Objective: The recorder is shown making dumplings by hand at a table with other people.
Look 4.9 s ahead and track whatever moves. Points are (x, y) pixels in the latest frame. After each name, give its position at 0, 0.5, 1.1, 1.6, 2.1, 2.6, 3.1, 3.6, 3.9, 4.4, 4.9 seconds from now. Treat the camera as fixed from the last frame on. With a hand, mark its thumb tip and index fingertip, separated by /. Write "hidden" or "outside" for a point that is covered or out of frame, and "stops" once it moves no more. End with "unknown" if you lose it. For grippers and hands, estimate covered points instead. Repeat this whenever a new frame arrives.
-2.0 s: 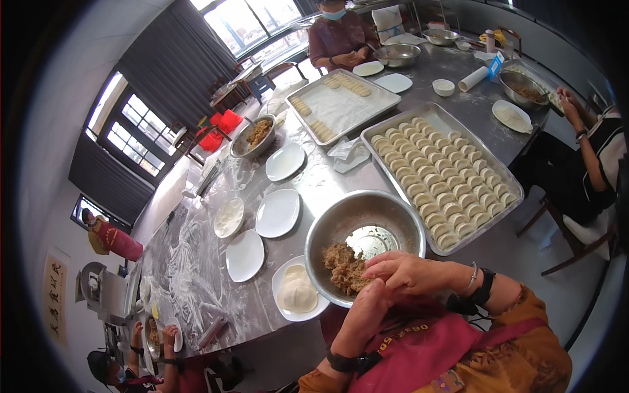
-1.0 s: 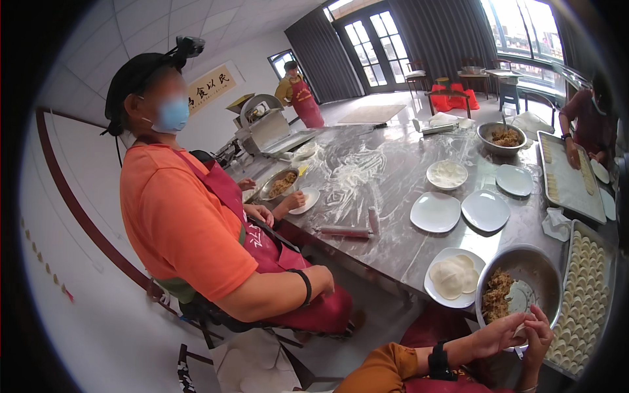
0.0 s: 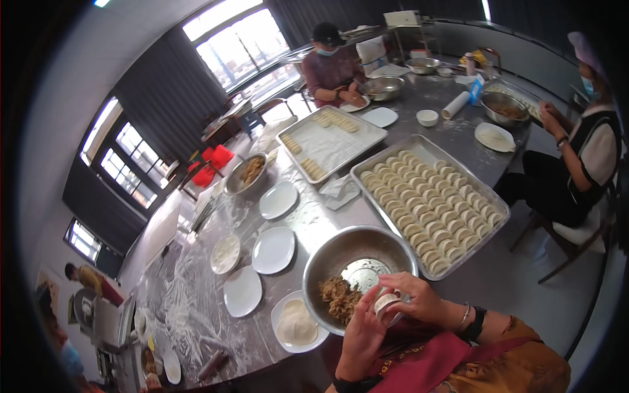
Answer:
folded dumpling: (386, 304) (412, 211) (433, 161) (437, 163) hidden hidden hidden hidden hidden hidden hidden
left hand: (356, 304)/(380, 288) (310, 306)/(319, 295) (293, 333)/(292, 328) (297, 333)/(298, 329) (308, 327)/(307, 322) (309, 346)/(311, 342) (350, 352)/(350, 350) (283, 330)/(276, 326) (307, 326)/(296, 319) (309, 315)/(301, 316) (307, 318)/(302, 320)
right hand: (390, 306)/(383, 285) (415, 210)/(410, 208) (435, 158)/(433, 157) (440, 160)/(436, 161) (441, 157)/(438, 155) (416, 201)/(416, 201) (459, 292)/(455, 288) (435, 306)/(422, 292) (425, 305)/(413, 296) (435, 289)/(425, 284) (436, 283)/(429, 277)

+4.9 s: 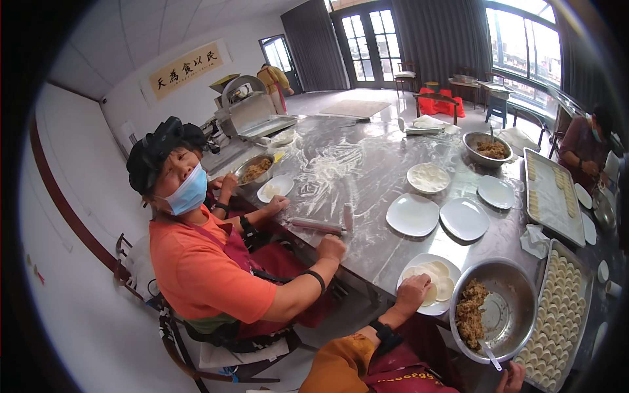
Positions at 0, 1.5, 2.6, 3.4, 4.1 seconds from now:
round dumpling wrapper: (423, 287) (461, 338) (428, 316) (403, 323) (399, 318)
left hand: (431, 287)/(428, 283) (461, 334)/(468, 327) (427, 319)/(436, 310) (405, 321)/(408, 313) (401, 316)/(402, 312)
right hand: (508, 371)/(511, 362) (504, 321)/(517, 302) (503, 320)/(506, 295) (439, 255)/(441, 225) (487, 276)/(490, 230)

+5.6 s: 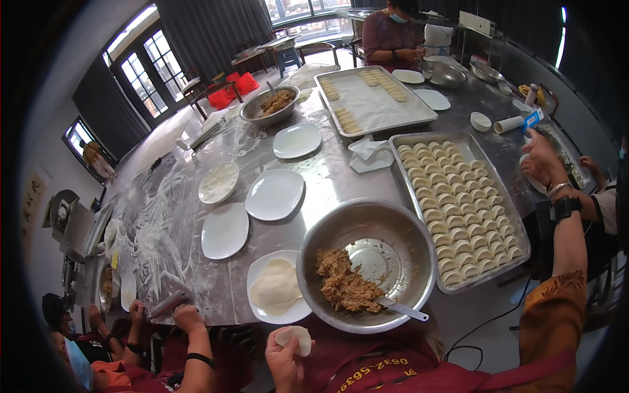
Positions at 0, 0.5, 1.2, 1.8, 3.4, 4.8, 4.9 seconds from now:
round dumpling wrapper: (294, 340) (292, 344) (313, 329) (275, 330) (316, 327) (329, 303) (328, 302)
left hand: (294, 337)/(289, 329) (292, 341)/(286, 333) (311, 331)/(306, 316) (270, 330)/(269, 315) (316, 327)/(306, 303) (311, 295)/(316, 289) (304, 294)/(315, 288)
right hand: (527, 144)/(526, 128) (523, 148)/(523, 129) (497, 122)/(498, 100) (495, 102)/(495, 102) (329, 325)/(324, 323) (335, 302)/(332, 296) (333, 301)/(330, 296)

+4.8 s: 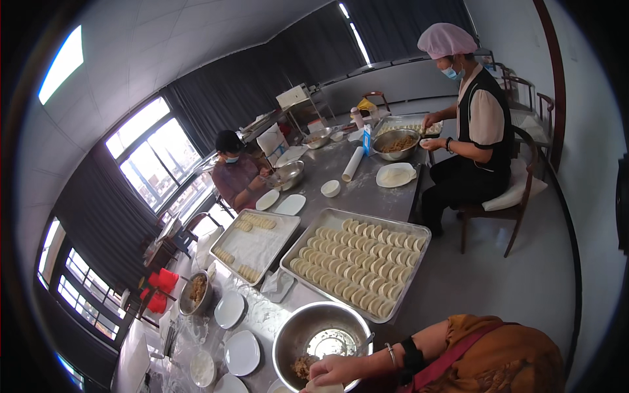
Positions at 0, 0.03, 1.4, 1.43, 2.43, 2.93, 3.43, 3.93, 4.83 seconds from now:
round dumpling wrapper: (327, 388) (325, 388) outside outside outside outside outside outside (321, 383)
flat metal filling spatula: (367, 344) (367, 344) (367, 344) (367, 344) (359, 349) (359, 360) (357, 363) (349, 360) (330, 362)
left hand: (310, 392)/(312, 387) outside/(310, 386) outside outside outside outside outside outside outside/(312, 378)
right hand: (316, 384)/(314, 382) (313, 384)/(312, 383) (387, 344)/(388, 333) (385, 341)/(386, 330) (363, 339)/(362, 339) (362, 349)/(361, 351) (358, 359)/(357, 359) (348, 338)/(349, 345) (349, 350)/(342, 350)

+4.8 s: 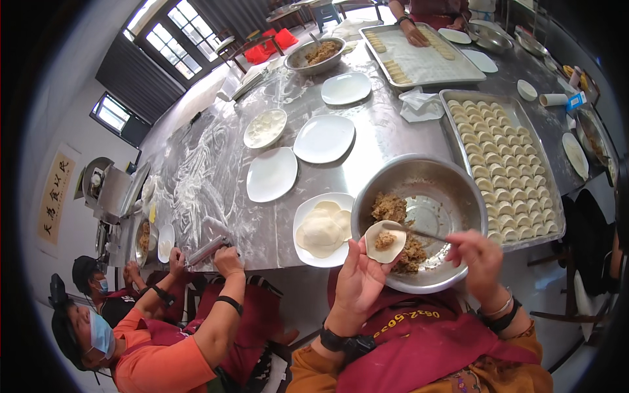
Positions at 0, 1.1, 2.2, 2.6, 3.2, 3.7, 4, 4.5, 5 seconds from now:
round dumpling wrapper: (385, 242) (347, 260) (349, 266) (350, 267) (361, 257) (380, 251) (382, 256) (343, 266) (394, 258)
flat metal filling spatula: (423, 234) (437, 256) (442, 255) (430, 260) (423, 245) (408, 263) (410, 254) (421, 256) hidden
left hand: (349, 239)/(380, 226) (317, 261)/(337, 247) (324, 264)/(341, 251) (326, 265)/(342, 252) (331, 258)/(352, 243) (346, 250)/(375, 237) (348, 254)/(376, 240) (309, 269)/(335, 253) (349, 251)/(387, 238)
right hand: (459, 246)/(450, 239) (458, 251)/(452, 250) (462, 246)/(456, 246) (451, 252)/(443, 252) (460, 238)/(451, 237) (438, 290)/(428, 285) (453, 247)/(445, 245) (435, 259)/(430, 256) (425, 279)/(426, 266)

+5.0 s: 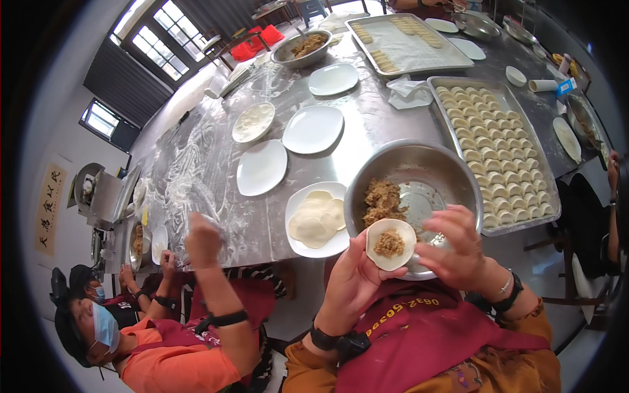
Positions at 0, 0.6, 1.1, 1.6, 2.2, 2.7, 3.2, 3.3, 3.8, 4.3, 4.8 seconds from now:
left hand: (345, 238)/(382, 224) (406, 258)/(403, 233) (381, 252)/(376, 225) (399, 249)/(393, 222) (406, 250)/(403, 228) (401, 249)/(399, 229) (401, 249)/(395, 225) (397, 247)/(393, 223) (401, 252)/(398, 228) (400, 254)/(403, 234) (389, 245)/(390, 226)
right hand: (424, 263)/(424, 250) (403, 250)/(406, 244) (412, 241)/(412, 225) (410, 247)/(419, 238) (418, 247)/(423, 239) (416, 248)/(418, 242) (412, 244)/(415, 237) (410, 245)/(414, 239) (408, 244)/(411, 238) (408, 247)/(413, 242) (401, 248)/(406, 241)

